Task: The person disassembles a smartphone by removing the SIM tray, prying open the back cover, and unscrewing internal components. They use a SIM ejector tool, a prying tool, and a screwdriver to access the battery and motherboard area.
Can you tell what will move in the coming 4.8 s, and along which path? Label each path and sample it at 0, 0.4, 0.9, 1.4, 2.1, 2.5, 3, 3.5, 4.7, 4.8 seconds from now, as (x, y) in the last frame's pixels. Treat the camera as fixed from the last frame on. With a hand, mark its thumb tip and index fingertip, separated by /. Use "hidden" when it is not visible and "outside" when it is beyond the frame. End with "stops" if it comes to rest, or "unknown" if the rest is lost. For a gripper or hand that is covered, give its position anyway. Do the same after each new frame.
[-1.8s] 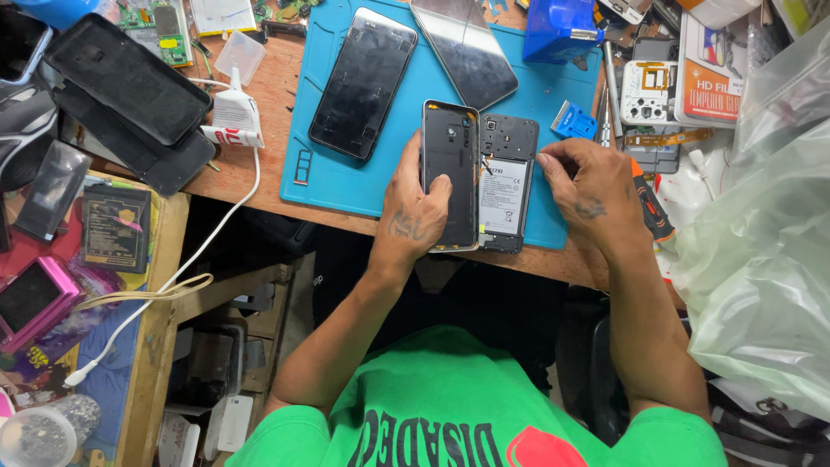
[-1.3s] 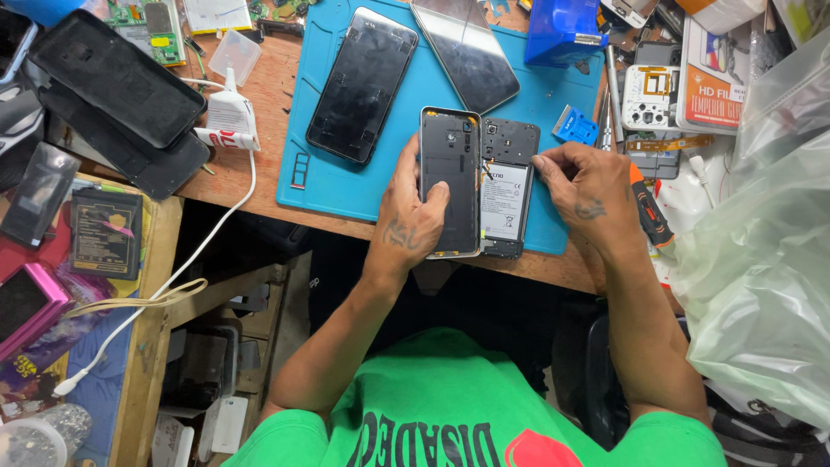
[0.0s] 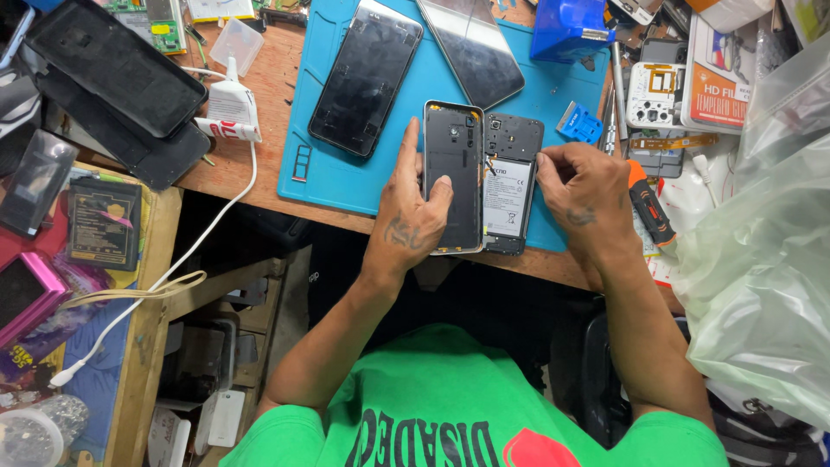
left hand: (443, 181)/(406, 121) (443, 185)/(405, 123) (450, 185)/(411, 120) (488, 206)/(465, 144) (519, 252)/(520, 197) (515, 253)/(517, 197) (514, 254)/(520, 197) (515, 251)/(520, 187) (515, 241)/(524, 183) (515, 241)/(524, 183)
right hand: (541, 157)/(545, 154) (538, 159)/(549, 160) (540, 159)/(554, 154) (540, 163)/(541, 153) (536, 162)/(551, 163) (537, 165)/(552, 159) (558, 141)/(566, 135) (538, 158)/(550, 156) (556, 97)/(566, 102) (551, 100)/(560, 104)

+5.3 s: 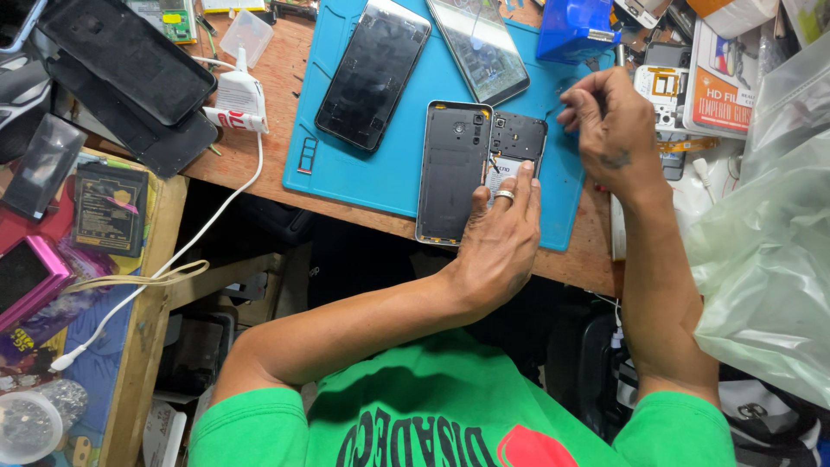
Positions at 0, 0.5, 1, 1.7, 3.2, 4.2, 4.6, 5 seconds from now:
thin black adhesive strip: (555, 109) (540, 119) (537, 106) (517, 104) (547, 119) stops
left hand: (517, 239)/(525, 180) (515, 239)/(526, 180) (517, 237)/(525, 182) (516, 238)/(523, 180) (513, 242)/(525, 182) (507, 243)/(522, 184) (527, 177)/(542, 141) (458, 86)/(475, 53)
right hand: (574, 89)/(577, 91) (548, 118)/(546, 111) (547, 99)/(547, 99) (536, 88)/(538, 92) (550, 124)/(558, 127) (547, 124)/(553, 122) stops

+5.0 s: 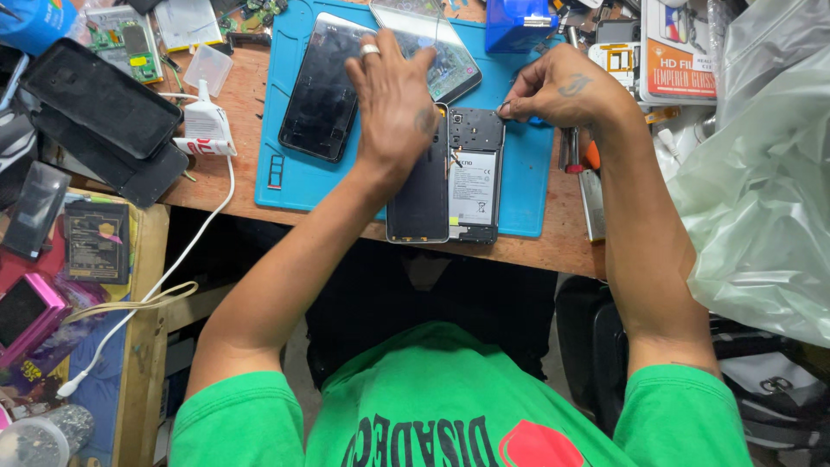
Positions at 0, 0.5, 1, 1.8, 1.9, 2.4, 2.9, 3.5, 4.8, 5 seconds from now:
thin black adhesive strip: (501, 109) (499, 110) (503, 108) (503, 106) (503, 106) (501, 108) (502, 107) (499, 93) (513, 88) (510, 90)
left hand: (412, 92)/(423, 58) (402, 72)/(436, 52) (423, 44)/(436, 15) (484, 115)/(484, 108) (484, 115)/(484, 109) (481, 117)/(479, 116) (479, 115)/(479, 118) (480, 115)/(482, 112) (486, 106)/(495, 97) (479, 111)/(493, 97)
right hand: (503, 114)/(510, 112) (504, 113)/(510, 110) (506, 112)/(512, 110) (506, 109)/(513, 110) (506, 110)/(514, 110) (505, 113)/(514, 113) (503, 113)/(512, 113) (503, 103)/(516, 109) stops

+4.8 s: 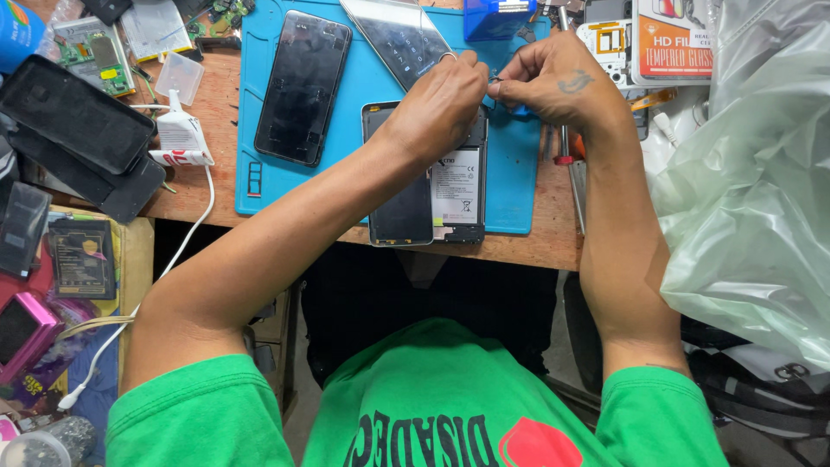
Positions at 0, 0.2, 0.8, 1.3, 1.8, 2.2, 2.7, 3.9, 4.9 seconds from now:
thin black adhesive strip: (494, 80) (491, 82) (486, 87) (485, 92) (485, 95) (484, 93) (487, 88) (488, 85) hidden
left hand: (467, 101)/(475, 91) (461, 107)/(473, 91) (469, 97)/(466, 90) (474, 95)/(469, 86) (476, 98)/(470, 88) (466, 102)/(470, 88) (459, 95)/(466, 80) (434, 100)/(446, 68) (448, 117)/(421, 129)

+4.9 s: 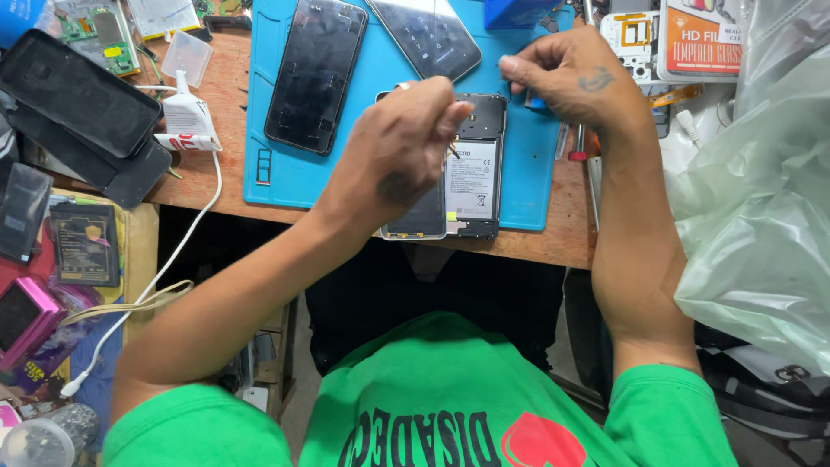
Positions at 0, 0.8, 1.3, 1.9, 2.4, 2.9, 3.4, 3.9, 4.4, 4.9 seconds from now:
dark phone back cover with silver rim: (418, 208) (418, 208) (401, 169) (403, 172) (400, 175) (400, 175) (400, 175) (402, 174) (410, 184) (414, 186)
silver screwdriver with red cap: (578, 139) (578, 139) (578, 139) (578, 139) (578, 139) (578, 139) (578, 139) (582, 135) (529, 103) (524, 102)
left hand: (464, 111)/(435, 122) (361, 172)/(349, 162) (369, 135)/(376, 87) (372, 139)/(358, 104) (545, 268)/(555, 229) (560, 297)/(539, 293) (506, 246)/(509, 236) (361, 154)/(356, 142) (436, 142)/(430, 141) (430, 135)/(433, 138)
right hand: (508, 71)/(512, 77) (533, 171)/(556, 192) (554, 181)/(559, 167) (576, 159)/(583, 154) (577, 230)/(591, 220) (603, 163)/(594, 142) (569, 159)/(568, 144) (568, 130)/(587, 118) (512, 97)/(556, 40) (505, 103)/(544, 48)

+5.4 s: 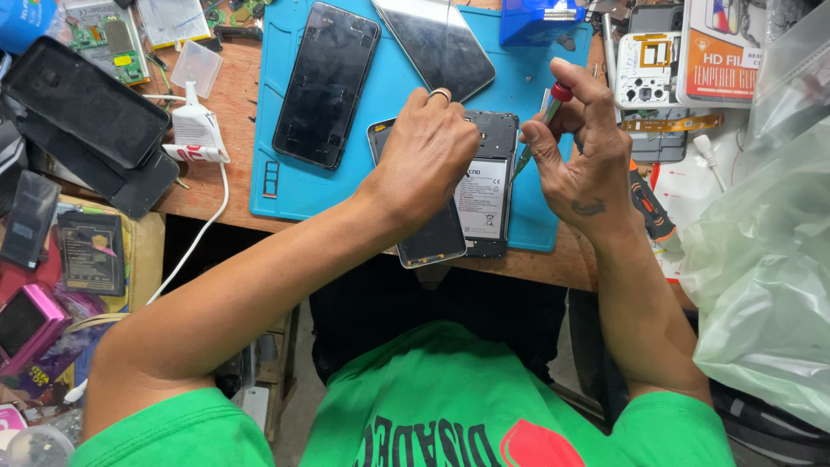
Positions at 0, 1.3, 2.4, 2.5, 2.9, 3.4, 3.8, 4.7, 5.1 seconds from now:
dark phone back cover with silver rim: (423, 202) (419, 179) stops
silver screwdriver with red cap: (539, 127) (463, 158) (464, 158) (464, 157) (466, 158) (464, 158) (462, 163) stops
left hand: (451, 158)/(447, 159) (481, 259)/(471, 224) (478, 255)/(475, 218) stops
right hand: (520, 129)/(563, 73) (462, 159)/(481, 148) (454, 161)/(484, 153) (453, 161)/(483, 151) (456, 158)/(486, 154) (464, 156)/(484, 152) (465, 162)/(473, 151) (468, 165)/(479, 150) (470, 164)/(461, 149)

